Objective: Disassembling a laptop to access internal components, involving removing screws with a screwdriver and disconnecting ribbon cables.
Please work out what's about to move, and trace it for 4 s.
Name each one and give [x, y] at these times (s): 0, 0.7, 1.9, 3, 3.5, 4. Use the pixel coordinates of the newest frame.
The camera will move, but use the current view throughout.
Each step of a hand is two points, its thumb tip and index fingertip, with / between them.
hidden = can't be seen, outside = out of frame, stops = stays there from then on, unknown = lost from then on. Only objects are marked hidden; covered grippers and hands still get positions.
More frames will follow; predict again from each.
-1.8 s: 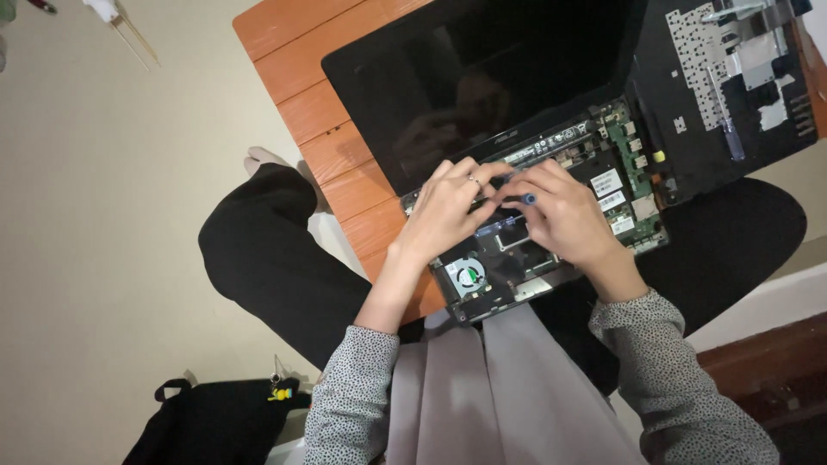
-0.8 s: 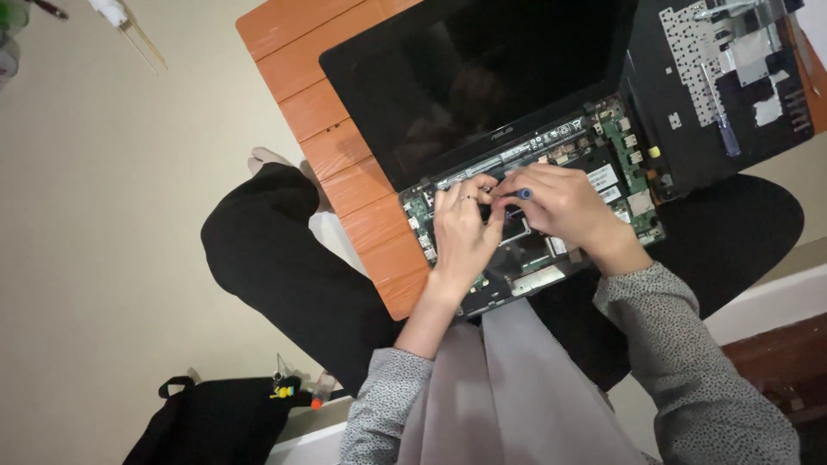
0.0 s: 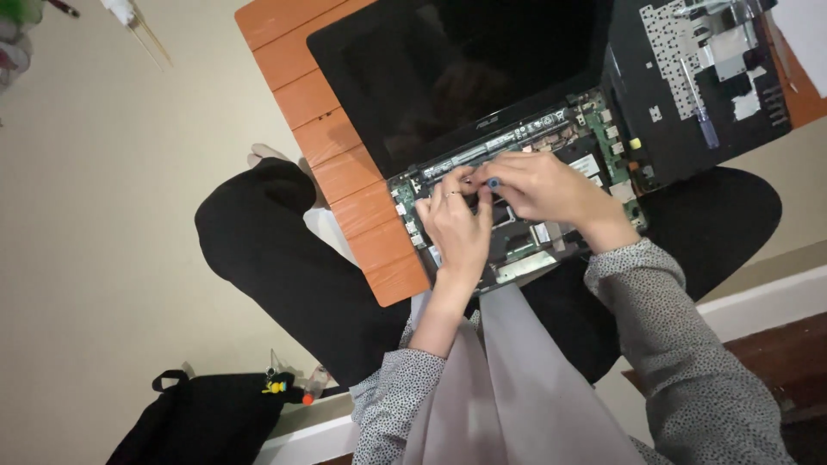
small screwdriver with blue cap: [490, 185] [518, 174] [479, 162] [415, 182] stops
left hand: [487, 192]/[472, 170] [480, 189]/[477, 157] [471, 177]/[477, 165] [429, 185]/[426, 185] [424, 187]/[424, 178] [423, 188]/[425, 178]
right hand: [495, 180]/[483, 184] [492, 179]/[489, 174] [616, 123]/[630, 116] [510, 186]/[516, 189] [504, 182]/[511, 180] [507, 179]/[512, 178]

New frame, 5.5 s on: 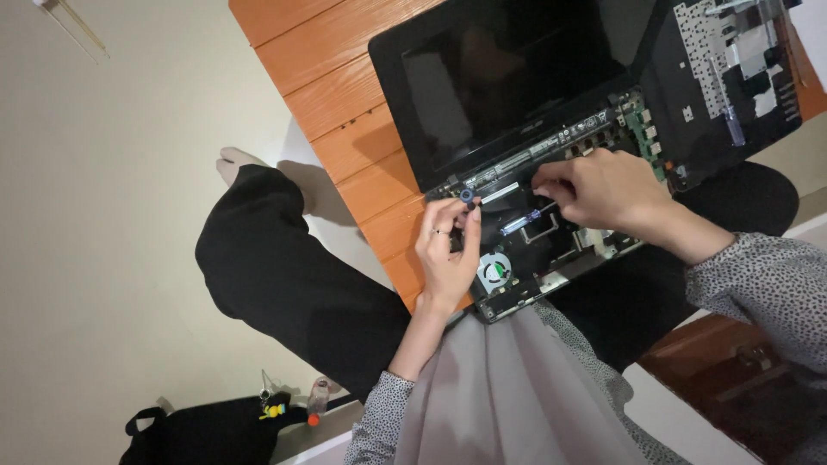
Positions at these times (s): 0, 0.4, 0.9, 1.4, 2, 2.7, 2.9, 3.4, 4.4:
small screwdriver with blue cap: [469, 199] [468, 198] [469, 198] [470, 201] [441, 205] [417, 216] [417, 215] [412, 209] [413, 208]
left hand: [474, 210]/[477, 199] [474, 209]/[477, 199] [475, 209]/[477, 200] [475, 211]/[478, 200] [461, 207]/[460, 210] [447, 212]/[448, 209] stops
right hand: [551, 193]/[542, 183] [547, 197]/[542, 184] [550, 195]/[543, 183] [544, 190]/[561, 190] [552, 186]/[550, 197] [553, 197]/[557, 196] [552, 187]/[557, 188] [531, 197]/[538, 198] [565, 213]/[568, 207]

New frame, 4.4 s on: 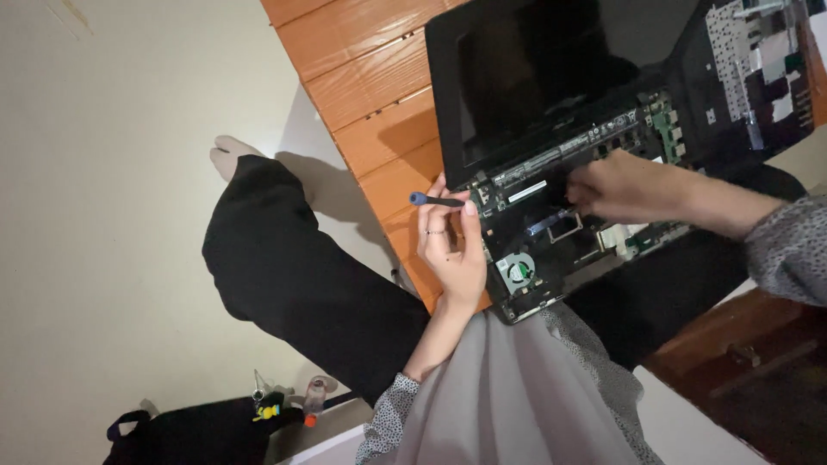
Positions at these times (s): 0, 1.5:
right hand: [579, 210]/[580, 203] [568, 194]/[551, 210]

